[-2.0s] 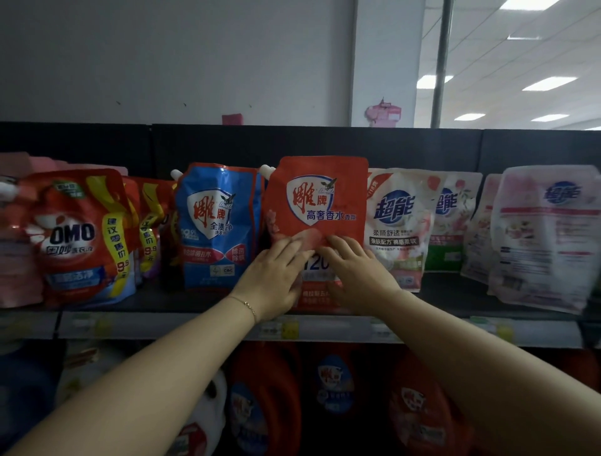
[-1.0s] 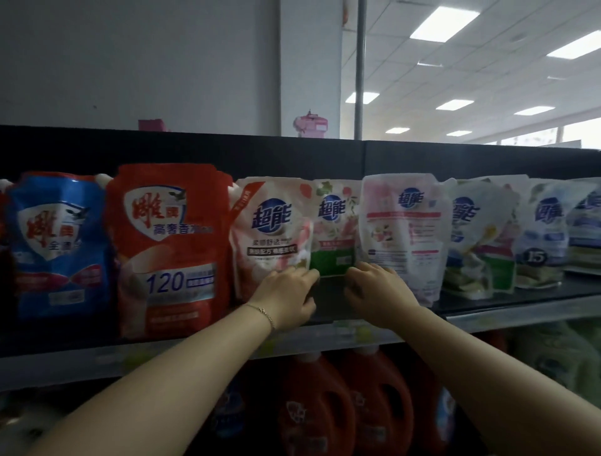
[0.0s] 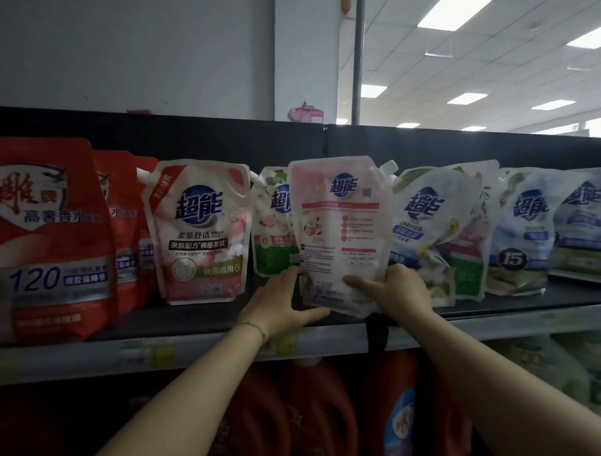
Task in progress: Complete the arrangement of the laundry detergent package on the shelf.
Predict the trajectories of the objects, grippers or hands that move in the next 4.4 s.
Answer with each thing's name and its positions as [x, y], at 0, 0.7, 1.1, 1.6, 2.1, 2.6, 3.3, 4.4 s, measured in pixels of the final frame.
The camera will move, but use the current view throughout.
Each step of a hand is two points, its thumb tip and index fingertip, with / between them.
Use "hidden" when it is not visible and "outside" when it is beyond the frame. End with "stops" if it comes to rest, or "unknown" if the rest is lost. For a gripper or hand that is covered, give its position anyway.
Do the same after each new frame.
white and green rose-print detergent pouch: [342, 237] [284, 229] [272, 233] [264, 232] [265, 236] [237, 240] [250, 236] [186, 238]
left hand: [332, 309]/[311, 272] [287, 273]/[277, 262] [253, 268]/[244, 261] [280, 256]/[231, 260] [272, 258]/[231, 256] [230, 266]/[187, 246] [237, 279]/[198, 238] [241, 286]/[254, 269]
right hand: [345, 276]/[369, 286] [277, 276]/[282, 282] [304, 259]/[314, 265] [300, 257]/[298, 268] [294, 244]/[297, 257] [261, 285]/[269, 272] [267, 284]/[288, 279] [249, 285]/[251, 279]

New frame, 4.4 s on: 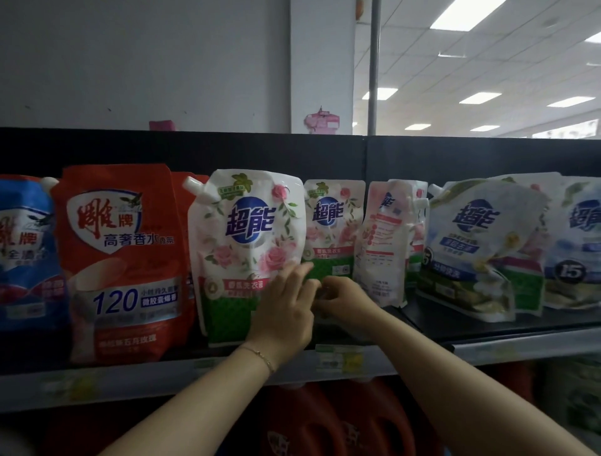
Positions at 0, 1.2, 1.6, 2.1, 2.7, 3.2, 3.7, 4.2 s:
white and green rose-print detergent pouch: [385, 244] [342, 246] [334, 248] [344, 243] [337, 240] stops
left hand: [306, 304]/[315, 286] [354, 227]/[342, 223] [334, 227]/[321, 227] [337, 230]/[310, 211] [336, 291]/[345, 239] [358, 281]/[356, 249] [398, 289]/[395, 268] [408, 289]/[398, 271]
right hand: [307, 302]/[309, 295] [349, 274]/[349, 279] [359, 232]/[361, 234] [366, 245]/[378, 228] [348, 294]/[356, 227] [363, 272]/[361, 252] [409, 294]/[408, 285] [430, 285]/[423, 280]

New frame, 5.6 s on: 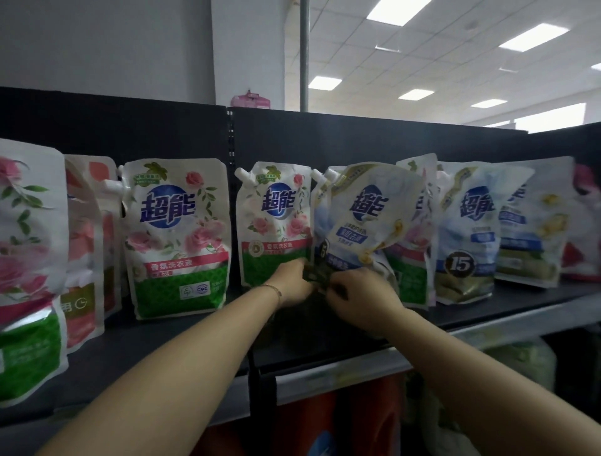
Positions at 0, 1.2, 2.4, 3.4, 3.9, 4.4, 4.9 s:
white and green rose-print detergent pouch: [416, 240] [417, 229] [418, 226] [285, 239] [289, 234] [283, 230] [283, 231]
crumpled white and blue detergent pouch: [362, 235] [365, 238] [347, 242] stops
left hand: [320, 280]/[317, 273] [368, 279]/[355, 253] [393, 244]/[441, 262] [263, 283]/[236, 266] [257, 290]/[216, 256] [266, 284]/[260, 277] [262, 283]/[258, 278]
right hand: [325, 287]/[337, 295] [422, 241]/[427, 260] [452, 238]/[457, 279] [299, 268]/[303, 258] [296, 280]/[322, 250] [284, 293]/[294, 274] [287, 287]/[291, 277]

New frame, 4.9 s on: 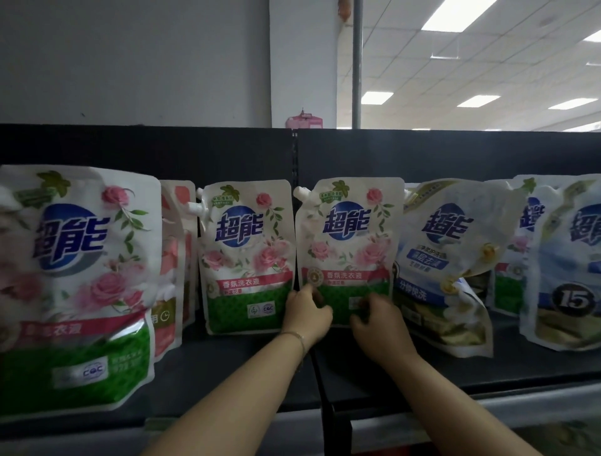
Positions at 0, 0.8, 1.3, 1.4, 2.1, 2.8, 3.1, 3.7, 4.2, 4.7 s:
white and green rose-print detergent pouch: [71, 290] [71, 290] [94, 287] [113, 285] [231, 267] stops
crumpled white and blue detergent pouch: [449, 263] [449, 263] [449, 263] [449, 263] [449, 263] [449, 263] [449, 263] [501, 259] [496, 256] [488, 257]
left hand: [326, 306]/[322, 300] [185, 311]/[184, 314] [98, 334]/[68, 291] [127, 353]/[96, 290] [252, 348]/[234, 256] [254, 333]/[244, 262] [263, 326]/[263, 298] [410, 318]/[395, 290] [420, 305]/[413, 295] [430, 290]/[409, 280]
right hand: [353, 312]/[356, 301] [192, 327]/[186, 321] [135, 308]/[142, 304] [155, 305]/[162, 299] [254, 348]/[275, 250] [250, 330]/[250, 264] [286, 315]/[297, 302] [435, 321]/[462, 334] [467, 324]/[465, 318] [458, 304]/[484, 283]

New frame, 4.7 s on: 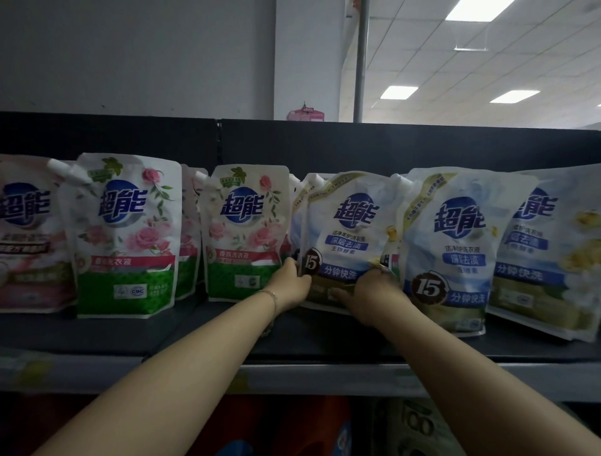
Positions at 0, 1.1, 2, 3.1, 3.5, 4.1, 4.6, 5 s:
crumpled white and blue detergent pouch: [349, 243] [339, 242] [330, 235] [337, 237] stops
white and blue detergent pouch: [454, 251] [454, 251] [454, 251] [445, 252] [440, 253] [340, 249] stops
left hand: [308, 272]/[300, 263] [329, 269]/[291, 227] [334, 283]/[324, 230] [408, 283]/[402, 278] [401, 272]/[400, 274] [294, 267]/[277, 262] [334, 314]/[336, 242] [330, 313]/[335, 236]
right hand: [330, 287]/[372, 272] [338, 289]/[369, 264] [317, 303]/[342, 245] [402, 291]/[413, 297] [433, 293]/[447, 304] [339, 311]/[348, 239] [345, 297]/[346, 236] [325, 304]/[344, 234]

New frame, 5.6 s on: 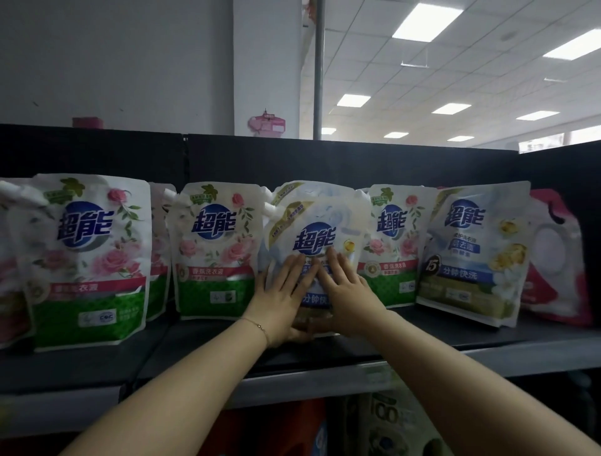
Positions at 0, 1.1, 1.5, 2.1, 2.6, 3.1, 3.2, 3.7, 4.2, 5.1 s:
white and green rose-print detergent pouch: [394, 246] [395, 244] [399, 248] [387, 247] [332, 243] [215, 260] [204, 257] stops
left hand: [315, 335]/[313, 260] [372, 282]/[342, 260] [373, 266]/[376, 270] [364, 255]/[373, 270] [272, 264]/[257, 244] [147, 273]/[159, 297] [135, 275]/[149, 290] [172, 321]/[145, 263] [170, 317]/[159, 269] [183, 331]/[186, 280]
right hand: [312, 317]/[317, 254] [403, 290]/[401, 288] [410, 286]/[409, 287] [399, 249]/[393, 265] [369, 252]/[356, 253] [215, 283]/[250, 271] [207, 279]/[248, 264] [213, 333]/[251, 262] [204, 323]/[240, 270] [197, 334]/[207, 283]

